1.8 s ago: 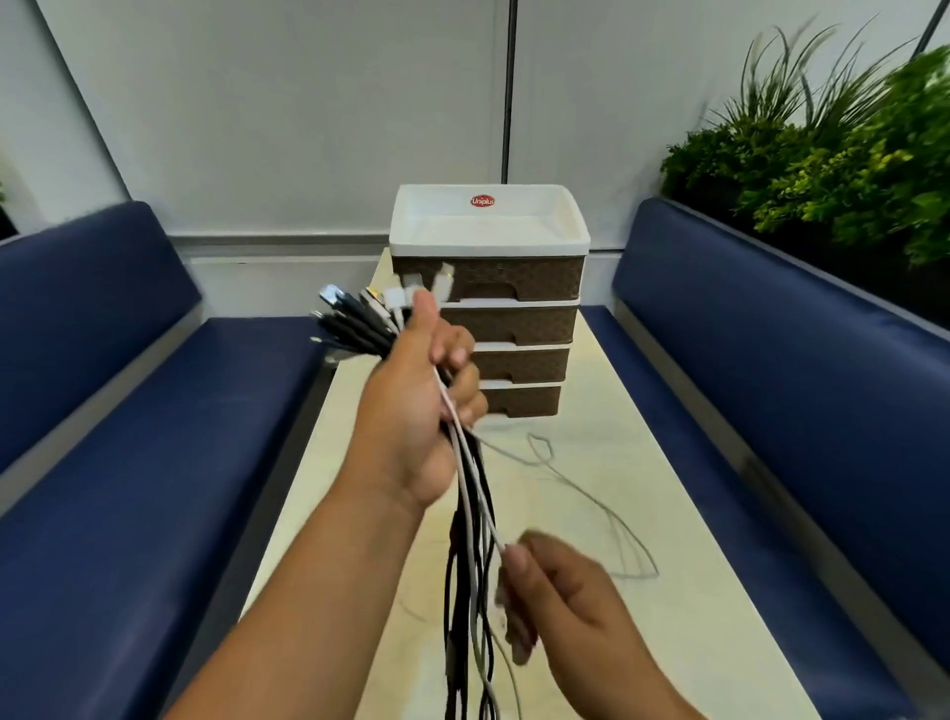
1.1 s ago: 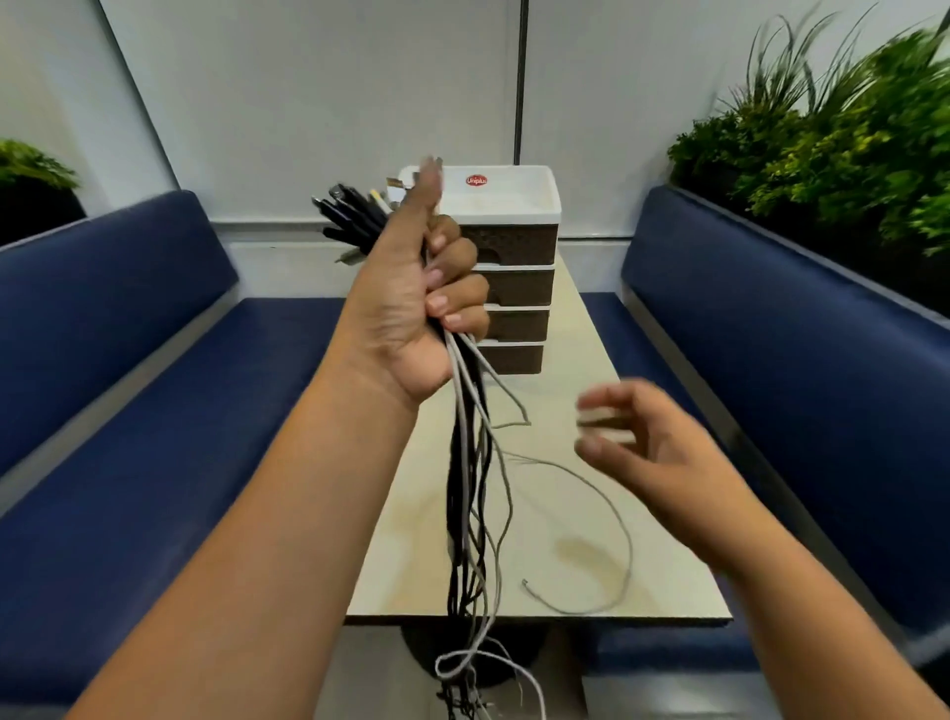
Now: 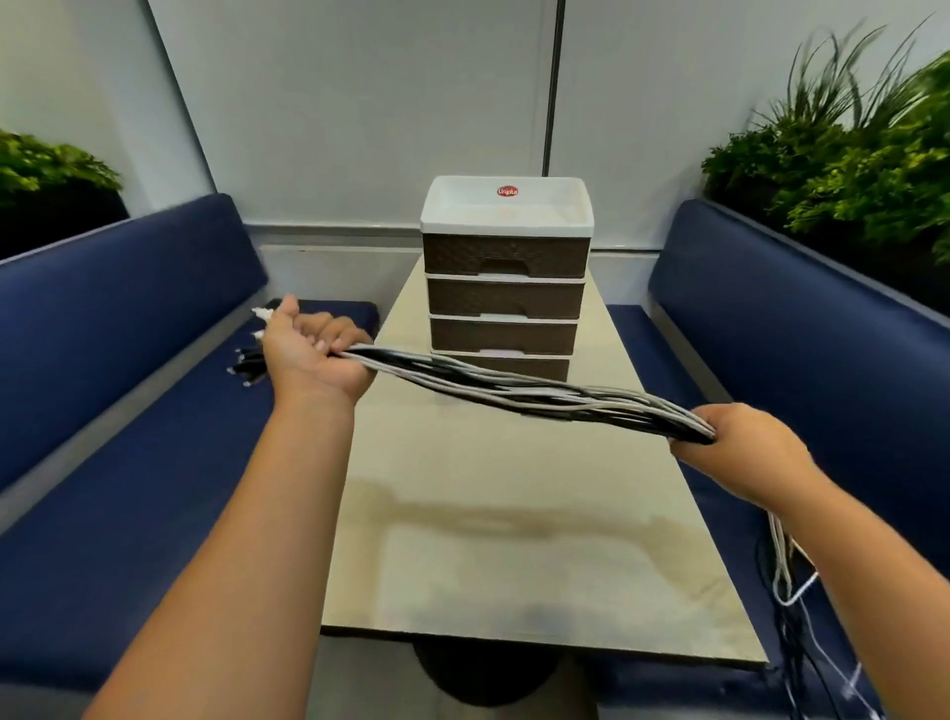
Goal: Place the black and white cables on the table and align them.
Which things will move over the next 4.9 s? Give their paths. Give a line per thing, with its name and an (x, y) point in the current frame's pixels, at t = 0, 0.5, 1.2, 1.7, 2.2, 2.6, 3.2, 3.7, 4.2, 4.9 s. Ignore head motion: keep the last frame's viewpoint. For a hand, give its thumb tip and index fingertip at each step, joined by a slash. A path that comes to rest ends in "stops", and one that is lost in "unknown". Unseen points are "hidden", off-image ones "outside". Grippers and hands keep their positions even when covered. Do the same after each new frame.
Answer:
bundle of black and white cables: (564, 401) (460, 474) (453, 488) (470, 489) (503, 486) (520, 486) (501, 487) (491, 483) stops
left hand: (299, 298)/(300, 338) (266, 444)/(266, 456) (353, 465)/(331, 427) (461, 478)/(436, 498) (466, 465)/(442, 489) (462, 469)/(442, 488) (455, 472)/(445, 479) (455, 470)/(446, 478) (449, 477)/(448, 474) (443, 484)/(455, 466)
right hand: (678, 442)/(693, 455) (531, 482)/(548, 494) (483, 499)/(493, 502) (472, 493)/(491, 498) (651, 504)/(663, 509) (692, 516)/(698, 503) (591, 495)/(600, 498) (709, 472)/(729, 485) (594, 502)/(587, 500) (601, 497)/(604, 497)

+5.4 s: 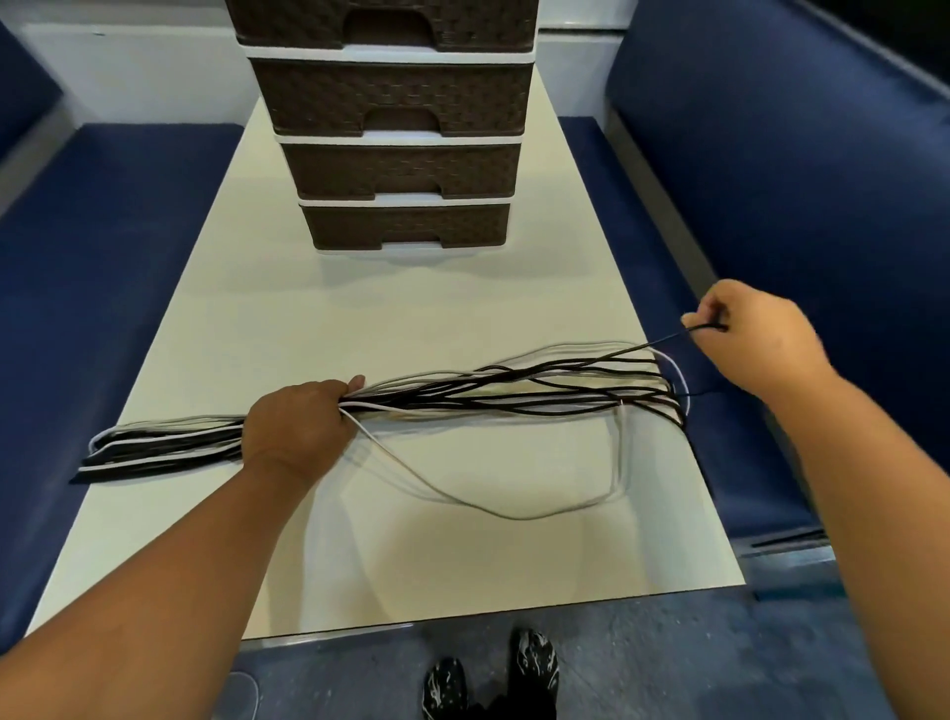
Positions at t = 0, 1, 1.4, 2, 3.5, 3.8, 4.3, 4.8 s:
right hand: (685, 319)/(707, 327) (432, 397)/(418, 368) (498, 381)/(527, 379) (707, 301)/(725, 322) (671, 344)/(719, 394) (543, 369)/(542, 348) (470, 428)/(467, 411) (610, 397)/(644, 398)

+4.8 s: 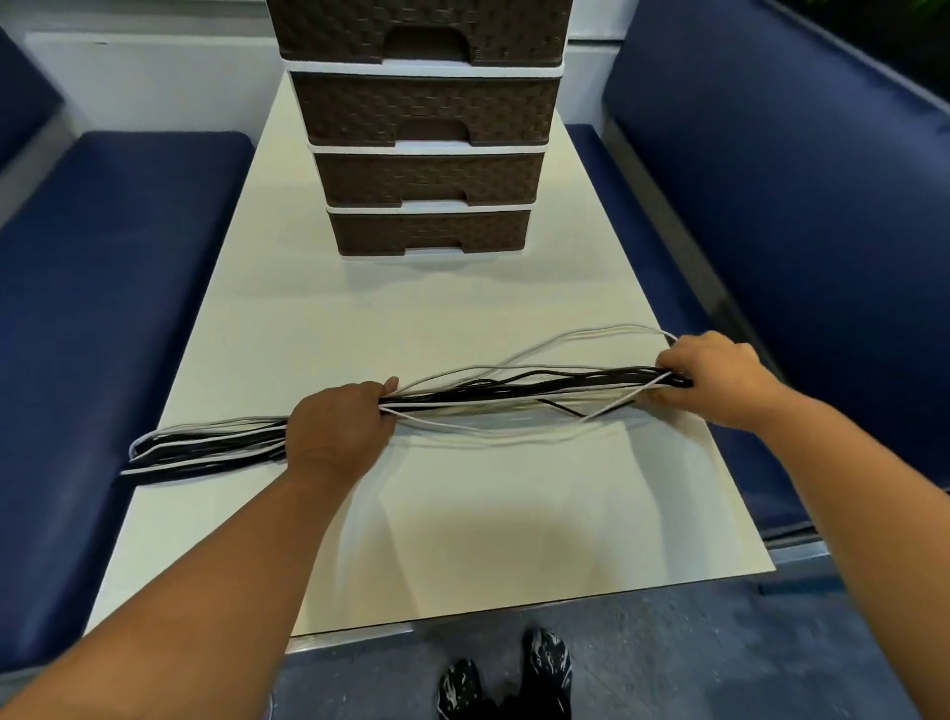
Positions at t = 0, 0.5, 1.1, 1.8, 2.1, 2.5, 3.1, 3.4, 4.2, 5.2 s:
bundle of black and white cables: (430, 398) (430, 404) (428, 402) (437, 400) (434, 402) (432, 401) (431, 405) (415, 407) (442, 398) (478, 406)
left hand: (383, 403)/(390, 372) (380, 402)/(386, 374) (377, 405)/(386, 376) (389, 393)/(382, 388) (388, 388)/(378, 395) (388, 384)/(378, 395) (377, 399)/(382, 382) (391, 382)/(374, 406) (393, 386)/(380, 401) (604, 400)/(599, 377)
right hand: (638, 395)/(670, 395) (503, 341)/(475, 332) (475, 383)/(516, 366) (633, 319)/(693, 315) (691, 302)/(704, 304) (707, 322)/(724, 326) (479, 429)/(484, 325) (435, 406)/(424, 388) (624, 392)/(640, 398) (619, 386)/(619, 394)

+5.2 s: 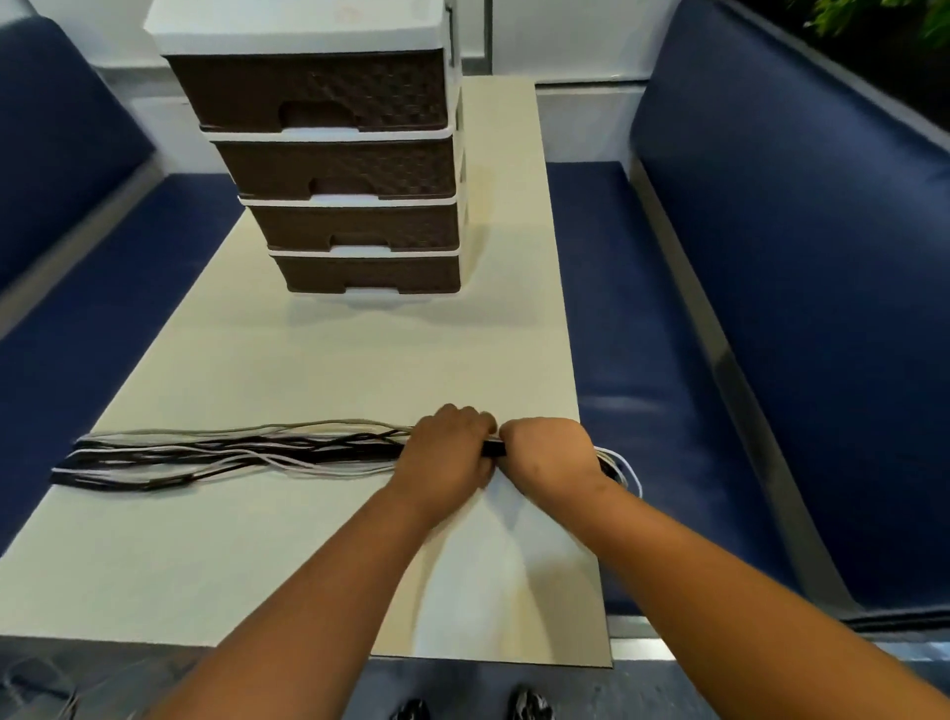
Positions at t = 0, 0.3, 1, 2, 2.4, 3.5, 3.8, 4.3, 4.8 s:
bundle of black and white cables: (349, 445) (338, 449) (359, 452) (364, 452) (364, 452) (372, 453) (355, 454) (335, 453) (365, 439)
left hand: (481, 452)/(487, 428) (488, 444)/(478, 436) (484, 449)/(472, 435) (490, 445)/(472, 438) (482, 444)/(469, 439) (484, 444)/(469, 439) (475, 456)/(465, 444) (473, 469)/(457, 465) (365, 439)/(349, 437)
right hand: (505, 439)/(511, 447) (566, 456)/(575, 448) (682, 483)/(687, 479) (654, 490)/(640, 483) (638, 492)/(640, 489) (591, 445)/(569, 383) (524, 445)/(509, 428) (503, 424)/(509, 443) (511, 444)/(510, 449)

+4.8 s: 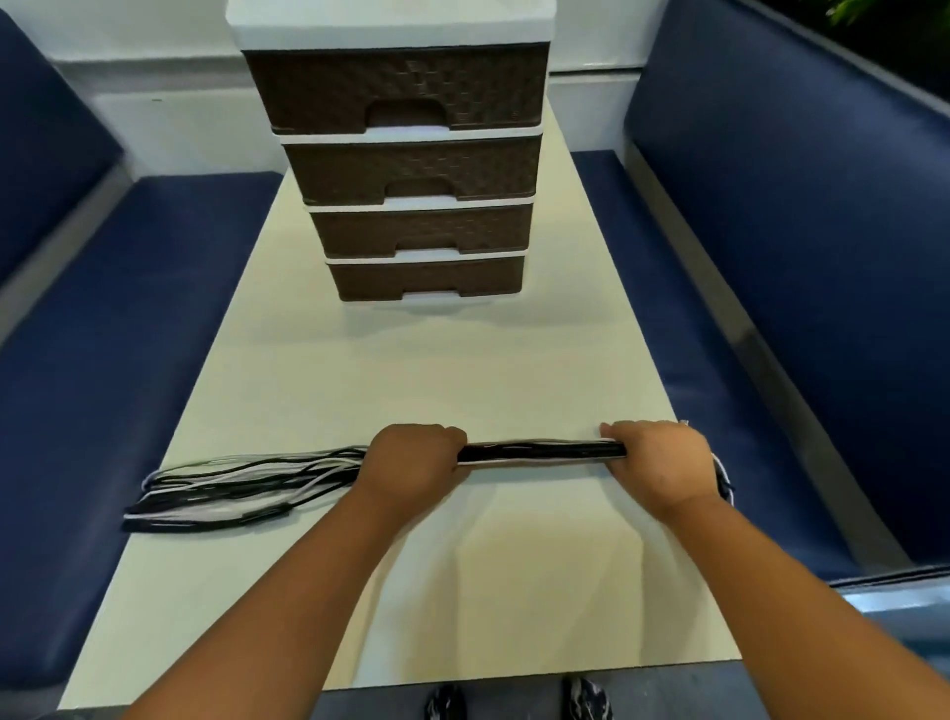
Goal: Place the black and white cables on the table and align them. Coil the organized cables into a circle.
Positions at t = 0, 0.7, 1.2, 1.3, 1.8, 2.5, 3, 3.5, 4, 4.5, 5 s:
bundle of black and white cables: (463, 451) (425, 464) (435, 460) (433, 462) (420, 459) (360, 469) (342, 468) (323, 468) (135, 413) (346, 315) (573, 490)
left hand: (467, 452)/(449, 451) (464, 452)/(453, 456) (390, 477)/(377, 468) (359, 461)/(338, 467) (358, 442)/(349, 439) (306, 471)/(301, 467) (214, 486)/(188, 491) (150, 475)/(127, 485) (77, 436)/(33, 442) (191, 425)/(150, 480) outside
right hand: (614, 444)/(611, 449) (498, 481)/(494, 447) (505, 477)/(507, 483) (504, 475)/(507, 481) (457, 479)/(442, 415) (376, 443)/(399, 473) (381, 459)/(393, 477) (382, 473)/(394, 459) (120, 424)/(130, 447) (370, 345)/(362, 387) (591, 631)/(622, 641)

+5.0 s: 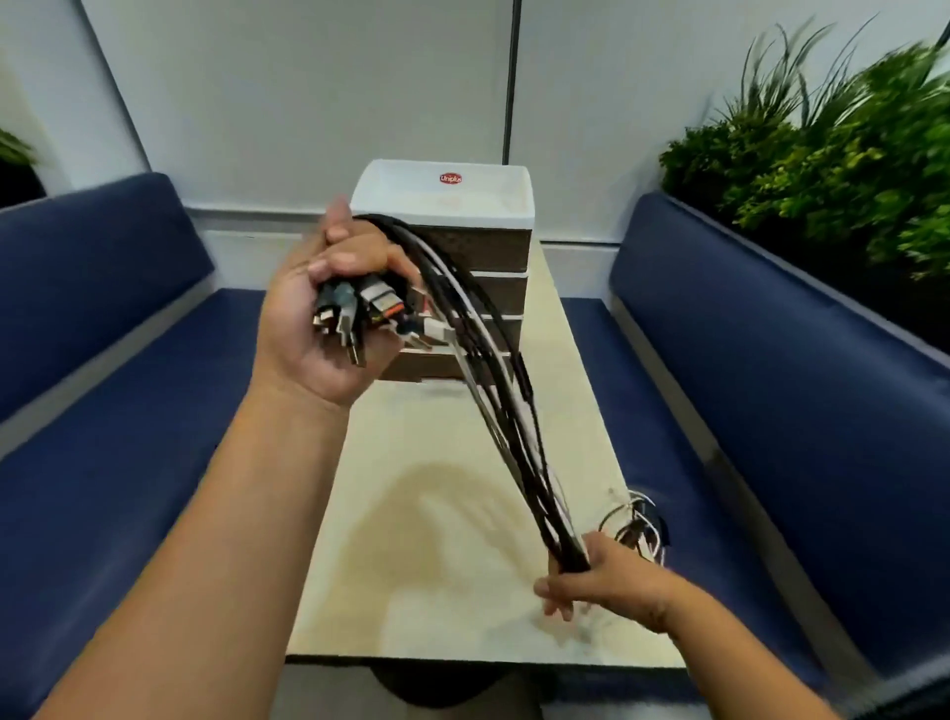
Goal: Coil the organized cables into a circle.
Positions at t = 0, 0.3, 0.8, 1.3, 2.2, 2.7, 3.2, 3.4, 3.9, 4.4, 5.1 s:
bundle of black and white cables: (512, 430) (528, 446) (487, 549) (478, 488) (473, 427) (505, 437) (513, 420) (502, 402) (478, 348) (437, 337) (424, 372)
left hand: (368, 219)/(359, 249) (332, 221)/(335, 248) (512, 308)/(494, 362) (455, 282)/(536, 494) (510, 346)/(496, 372) (448, 428)/(434, 437) (502, 388)/(471, 392) (491, 323)/(419, 326) (456, 209)/(425, 233) (356, 210)/(339, 240) (428, 245)/(421, 265)
right hand: (534, 586)/(556, 596) (583, 555)/(636, 580) (536, 583)/(599, 598) (466, 393)/(511, 368) (497, 360)/(508, 300) (527, 368)/(539, 322) (508, 327)/(513, 259) (512, 346)/(513, 281) (566, 367)/(491, 395) (484, 456)/(508, 467) (490, 425)/(446, 407)

